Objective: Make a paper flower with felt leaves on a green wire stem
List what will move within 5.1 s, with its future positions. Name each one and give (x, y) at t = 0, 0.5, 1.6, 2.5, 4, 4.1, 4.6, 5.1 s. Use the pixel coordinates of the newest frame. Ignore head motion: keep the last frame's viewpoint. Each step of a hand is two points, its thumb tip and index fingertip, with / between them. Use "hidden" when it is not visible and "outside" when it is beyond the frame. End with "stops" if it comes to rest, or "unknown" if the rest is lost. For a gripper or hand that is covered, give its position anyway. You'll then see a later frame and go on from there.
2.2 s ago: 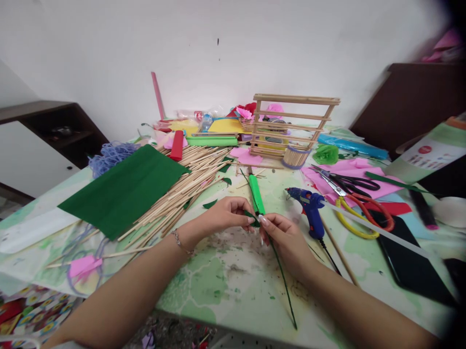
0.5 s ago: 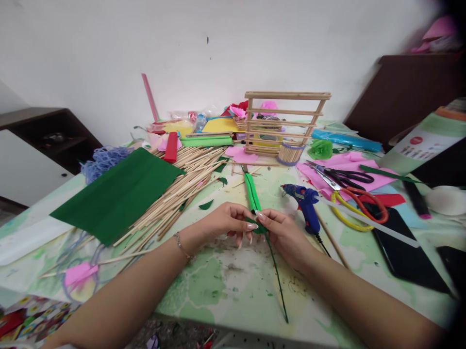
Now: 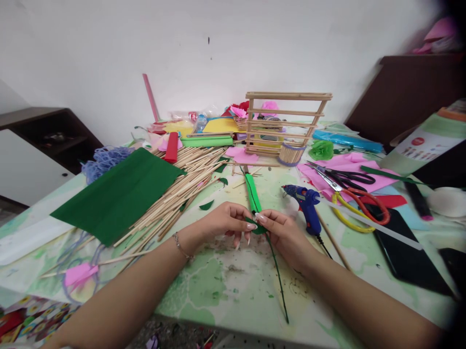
green wire stem: (269, 241) (269, 231) (266, 218) (262, 214) (254, 203) (254, 204) (252, 188) (255, 185)
green felt leaf: (257, 228) (258, 217) (258, 210) (254, 206) (245, 199) (245, 200) (249, 202) (251, 201)
left hand: (262, 230)/(252, 229) (252, 208)/(247, 222) (272, 216)/(269, 241) (264, 213)/(260, 232) (259, 204)/(267, 213) (259, 203)/(267, 213) (265, 205)/(273, 218) (262, 208)/(268, 207)
right hand: (257, 216)/(257, 222) (259, 210)/(260, 213) (264, 206)/(266, 210) (267, 209)/(262, 208) (266, 216)/(268, 224) (260, 220)/(263, 231) (264, 215)/(260, 225) (271, 210)/(261, 218)

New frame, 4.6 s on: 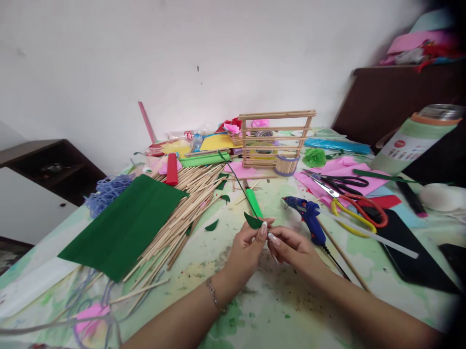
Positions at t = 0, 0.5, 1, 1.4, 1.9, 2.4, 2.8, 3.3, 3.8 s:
green wire stem: (255, 210) (258, 207) (258, 209) (265, 215) (261, 247) stops
green felt leaf: (253, 222) (256, 221) (246, 216) (226, 212) (253, 230) (265, 235) (266, 234) (268, 235) (270, 228)
left hand: (269, 225)/(278, 236) (267, 228)/(272, 225) (258, 227)/(263, 217) (243, 224)/(239, 200) (275, 254)/(261, 211) (263, 231)/(269, 231) (263, 230)/(266, 238) (265, 231)/(267, 238) (273, 233)/(273, 243)
right hand: (270, 236)/(267, 244) (276, 229)/(267, 236) (273, 232)/(267, 237) (269, 231)/(266, 233) (271, 239)/(264, 247) (272, 236)/(275, 248) (274, 230)/(274, 241) (276, 226)/(269, 233) (280, 224)/(279, 238)

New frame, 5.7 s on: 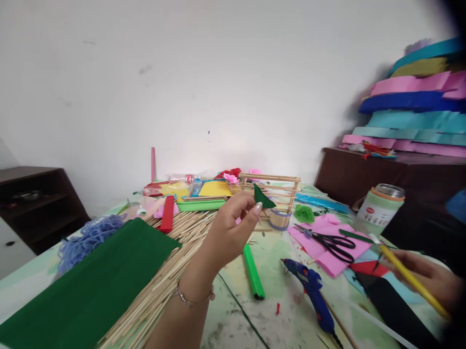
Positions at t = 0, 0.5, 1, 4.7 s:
green felt leaf: (262, 199) (282, 211) (276, 205) (295, 226)
left hand: (261, 205)/(260, 219) (279, 221)/(282, 240) (275, 215)/(280, 231) (282, 234)/(286, 264)

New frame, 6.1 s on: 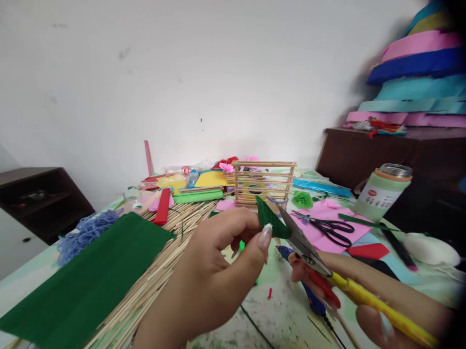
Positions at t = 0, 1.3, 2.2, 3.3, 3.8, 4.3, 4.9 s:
green felt leaf: (271, 219) (270, 216) (270, 217) (269, 222) (270, 224) (270, 222) (289, 240)
red and yellow handled scissors: (326, 273) hidden (331, 271) (335, 273) (336, 274) (333, 275) (332, 275)
left hand: (265, 230)/(270, 254) (266, 228)/(265, 257) (265, 231)/(269, 257) (264, 233)/(268, 257) (263, 234)/(269, 256) (262, 231)/(270, 255) (276, 250)/(280, 273)

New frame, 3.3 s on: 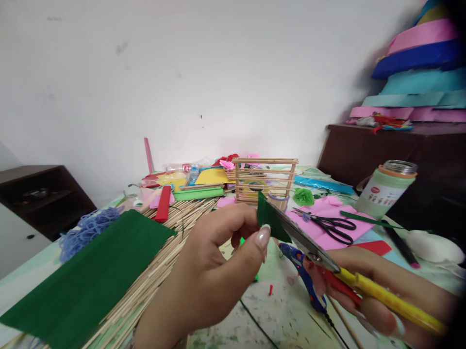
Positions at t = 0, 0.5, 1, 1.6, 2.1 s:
green felt leaf: (270, 219) (271, 221) (271, 218) (291, 237) (291, 236)
left hand: (264, 231)/(269, 254) (263, 231)/(270, 253) (263, 228)/(271, 253) (277, 247)/(281, 271) (276, 244)/(281, 269)
right hand: (357, 328)/(333, 310) (351, 316)/(323, 300) (380, 313)/(305, 264) (354, 339)/(311, 260) (372, 329)/(302, 276)

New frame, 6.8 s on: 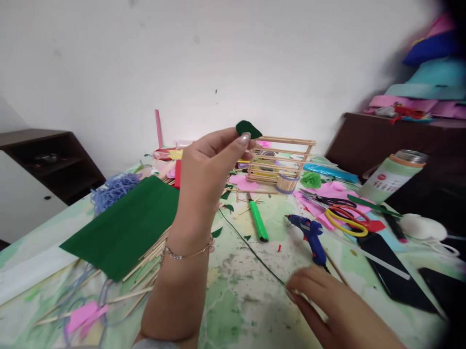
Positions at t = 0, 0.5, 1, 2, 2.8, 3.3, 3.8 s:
green wire stem: (253, 251) (252, 249) (270, 207) (287, 219) (280, 227) (284, 229) (287, 230)
green felt leaf: (248, 129) (238, 205) (253, 215) (261, 225) (266, 231) (268, 235) (269, 235)
left hand: (249, 136)/(254, 133) (242, 204)/(238, 208) (254, 217)/(253, 221) (264, 228)/(260, 230) (268, 235)/(266, 237) (273, 239)/(272, 240) (275, 240)/(273, 241)

